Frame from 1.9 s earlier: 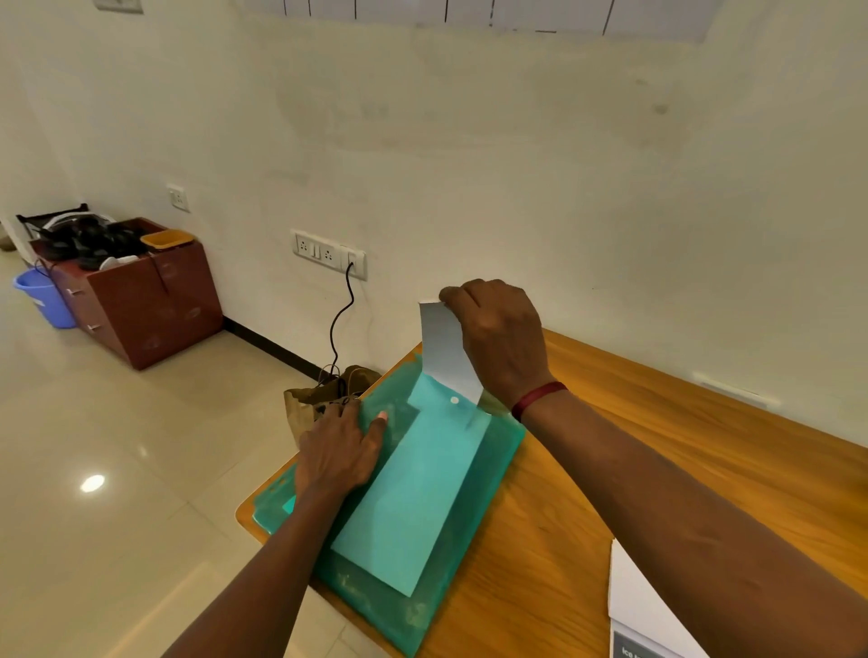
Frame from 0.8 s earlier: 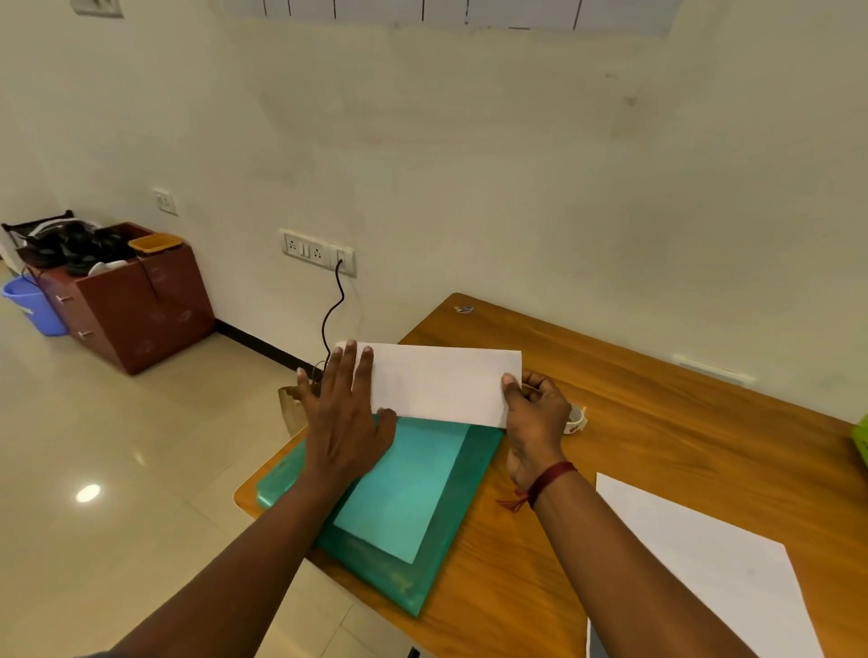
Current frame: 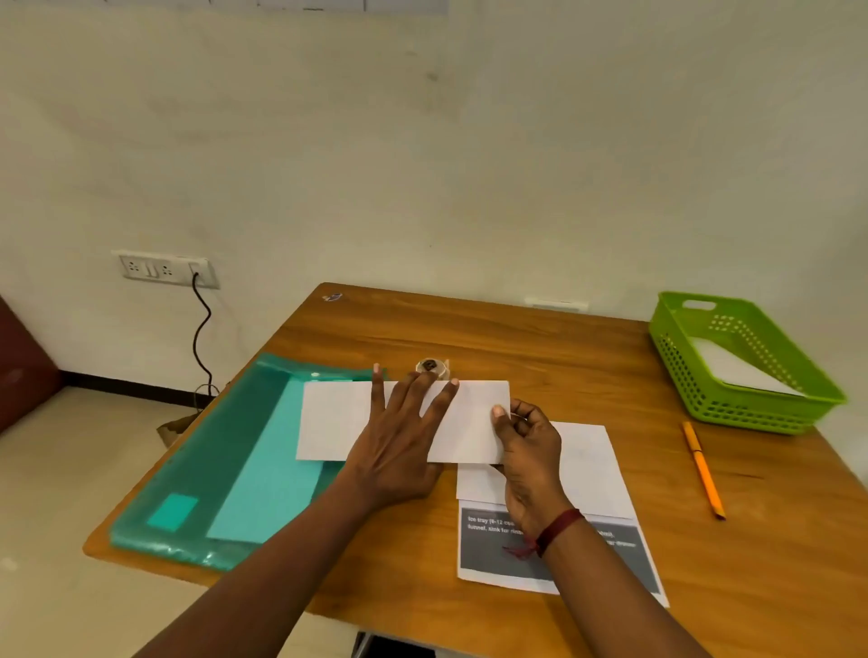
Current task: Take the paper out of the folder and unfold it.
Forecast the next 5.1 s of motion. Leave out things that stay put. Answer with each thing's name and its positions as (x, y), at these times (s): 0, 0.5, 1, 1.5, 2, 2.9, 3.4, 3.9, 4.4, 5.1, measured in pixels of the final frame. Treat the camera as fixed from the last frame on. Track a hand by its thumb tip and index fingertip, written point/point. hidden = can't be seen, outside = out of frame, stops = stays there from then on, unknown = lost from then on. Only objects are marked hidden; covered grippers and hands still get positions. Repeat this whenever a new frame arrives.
white envelope: (403, 421) (466, 445) (470, 442) (474, 428) (493, 418) (478, 422) (463, 429) (446, 423) (442, 422) (438, 421)
folded white paper: (576, 482) (576, 482) (576, 482) (576, 482) (576, 482) (576, 482) (576, 482) (541, 476) (548, 478) (623, 426)
left hand: (450, 467)/(452, 383) (492, 493)/(512, 409) (490, 468)/(511, 407) (506, 455)/(512, 388) (522, 468)/(514, 360) (482, 464)/(506, 372) (454, 463)/(457, 392) (444, 452)/(438, 390) (420, 442)/(434, 389) (423, 443)/(432, 387)
right hand: (494, 407)/(499, 402) (560, 448)/(576, 433) (548, 494)/(558, 438) (567, 436)/(563, 439) (577, 415)/(565, 418) (578, 436)/(576, 428) (592, 444)/(591, 427) (566, 460)/(565, 450) (570, 453)/(581, 449) (682, 447)/(677, 455)

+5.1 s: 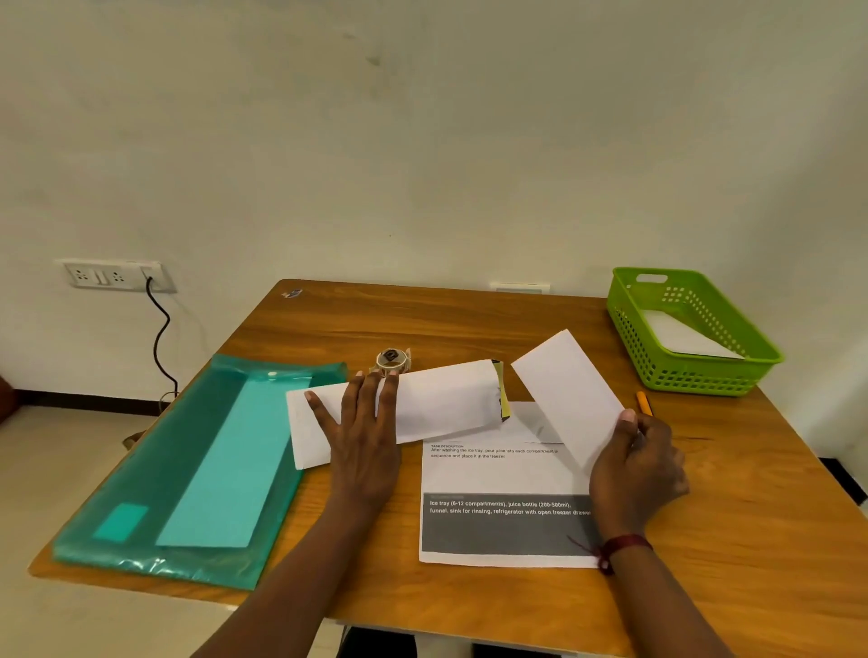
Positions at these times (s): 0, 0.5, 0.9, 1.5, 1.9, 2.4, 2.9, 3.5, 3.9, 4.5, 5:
white envelope: (400, 410) (407, 413) (411, 411) (416, 418) (411, 412) (427, 403) (458, 390) (479, 381) (497, 359) (497, 377) (516, 388)
folded white paper: (572, 400) (568, 415) (566, 424) (546, 424) (542, 408) (570, 389) (595, 374) hidden hidden hidden hidden
left hand: (388, 433)/(392, 376) (387, 439)/(400, 375) (390, 438)/(403, 374) (406, 442)/(408, 380) (402, 443)/(400, 381) (452, 440)/(418, 367) (481, 433)/(444, 351) (507, 420)/(460, 342) (532, 396)/(450, 330) (511, 278)/(495, 268) (507, 294)/(505, 276)
right hand: (634, 417)/(631, 425) (629, 413)/(627, 425) (621, 406)/(618, 413) (565, 387)/(565, 395) (596, 384)/(606, 368) (608, 398)/(617, 390) (616, 371)/(607, 373) (592, 355)/(582, 353) (570, 317)/(578, 280) (551, 278)/(549, 247) (542, 270)/(538, 255)

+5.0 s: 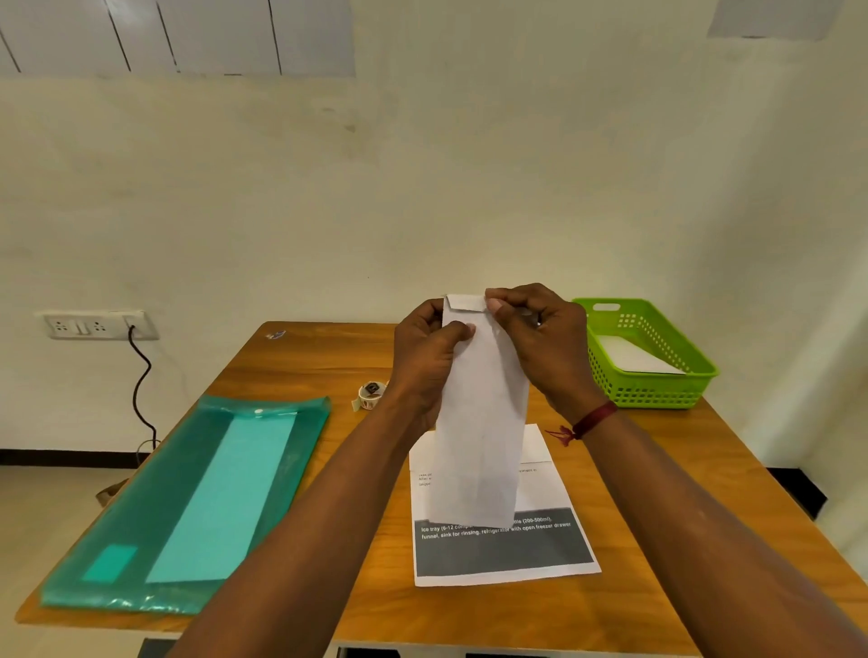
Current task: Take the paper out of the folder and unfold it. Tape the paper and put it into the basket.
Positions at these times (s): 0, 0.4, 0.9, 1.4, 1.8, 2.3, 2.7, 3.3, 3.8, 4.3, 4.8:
white envelope: (481, 407) (472, 400) (477, 401) (470, 379) (460, 405) (471, 463) (473, 470) stops
left hand: (469, 325)/(467, 311) (459, 302)/(461, 320) (429, 308)/(448, 309) (411, 329)/(418, 324) (394, 399)/(408, 389) (385, 448)/(392, 436) (389, 454)/(380, 441) (450, 480)/(447, 443) (448, 477)/(441, 437) (379, 402)/(380, 387) (363, 403)/(371, 383)
right hand: (497, 304)/(492, 292) (502, 308)/(500, 286) (508, 330)/(508, 302) (503, 396)/(491, 383) (510, 423)/(487, 404) (479, 486)/(464, 454) (468, 485)/(468, 453) (460, 484)/(459, 444) (481, 481)/(500, 434) (502, 470)/(511, 451) (506, 467)/(513, 462)

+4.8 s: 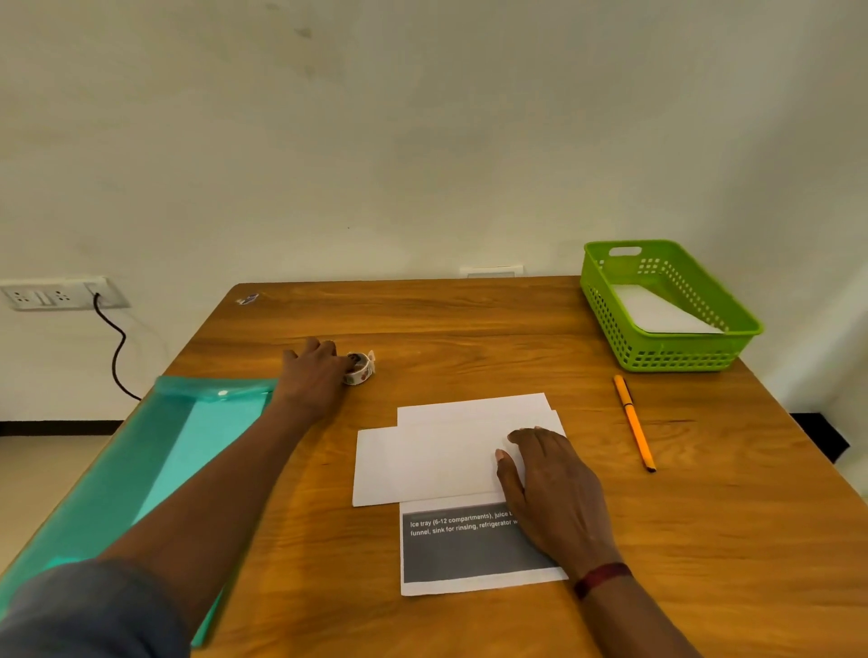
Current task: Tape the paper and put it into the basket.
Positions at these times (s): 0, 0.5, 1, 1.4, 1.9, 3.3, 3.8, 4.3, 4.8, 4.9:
small tape roll: (358, 368) (430, 410) (465, 448) (473, 455) (473, 457) (479, 455) (479, 457) (480, 465) (478, 466) (468, 458)
left hand: (341, 379)/(350, 354) (444, 413)/(438, 402) (470, 460)/(470, 428) (475, 466)/(479, 441) (474, 476)/(479, 439) (466, 464)/(473, 453) (469, 465)/(472, 454) (467, 465)/(473, 462) (461, 460)/(467, 459) (452, 454)/(458, 452)
right hand: (504, 456)/(514, 445) (501, 455)/(509, 438) (490, 467)/(491, 444) (488, 475)/(493, 464) (494, 474)/(496, 465) (506, 463)/(506, 457) (507, 460)/(508, 452) (508, 463)/(506, 456) (508, 466)/(505, 458) (515, 461)/(512, 454)

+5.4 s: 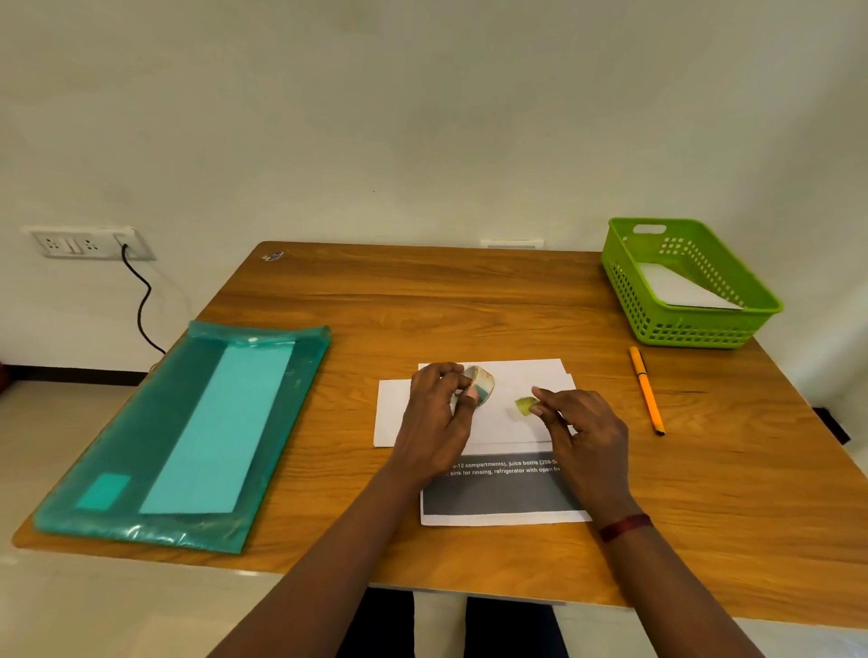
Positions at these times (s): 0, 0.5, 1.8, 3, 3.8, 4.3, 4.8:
small tape roll: (477, 385) (381, 335) stops
small green piece of tape: (526, 404) (525, 406) (573, 389) (564, 390) (564, 387) (565, 385) (550, 373)
left hand: (464, 385)/(464, 374) (370, 347)/(378, 329) (554, 411)/(548, 390) (548, 421)/(562, 386) (548, 417)/(556, 392) (515, 384)/(522, 361) (427, 387)/(402, 380)
right hand: (538, 411)/(542, 391) (542, 412)/(541, 396) (582, 379)/(573, 375) (567, 379)/(558, 370) (578, 399)/(576, 399) (589, 402)/(577, 398) (478, 443)/(475, 424)

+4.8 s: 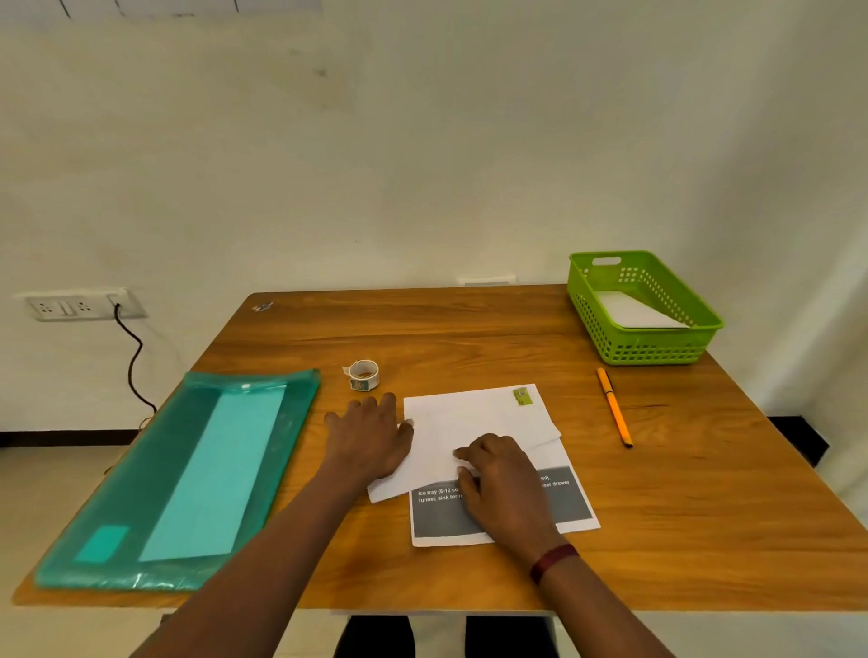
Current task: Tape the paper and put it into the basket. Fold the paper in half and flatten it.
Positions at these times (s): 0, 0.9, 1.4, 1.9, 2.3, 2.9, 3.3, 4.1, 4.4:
white envelope: (458, 438) (475, 381) (573, 333) (645, 279) (642, 294) (635, 307) stops
small green piece of tape: (522, 396) (473, 311) (526, 272) (605, 237) (599, 269) hidden hidden hidden hidden
left hand: (411, 418)/(387, 413) (444, 373)/(448, 395) (582, 384)/(569, 366) (638, 315)/(622, 305) (642, 331)/(624, 311) (629, 330)/(618, 315) (579, 336)/(566, 307) (446, 422)/(434, 385) (440, 418)/(426, 383)
right hand: (460, 466)/(457, 448) (512, 418)/(503, 432) (634, 352)/(630, 350) (695, 297)/(694, 300) (690, 300)/(685, 310) (661, 313)/(673, 321) (602, 331)/(614, 306) (503, 431)/(518, 394) (488, 442)/(497, 413)

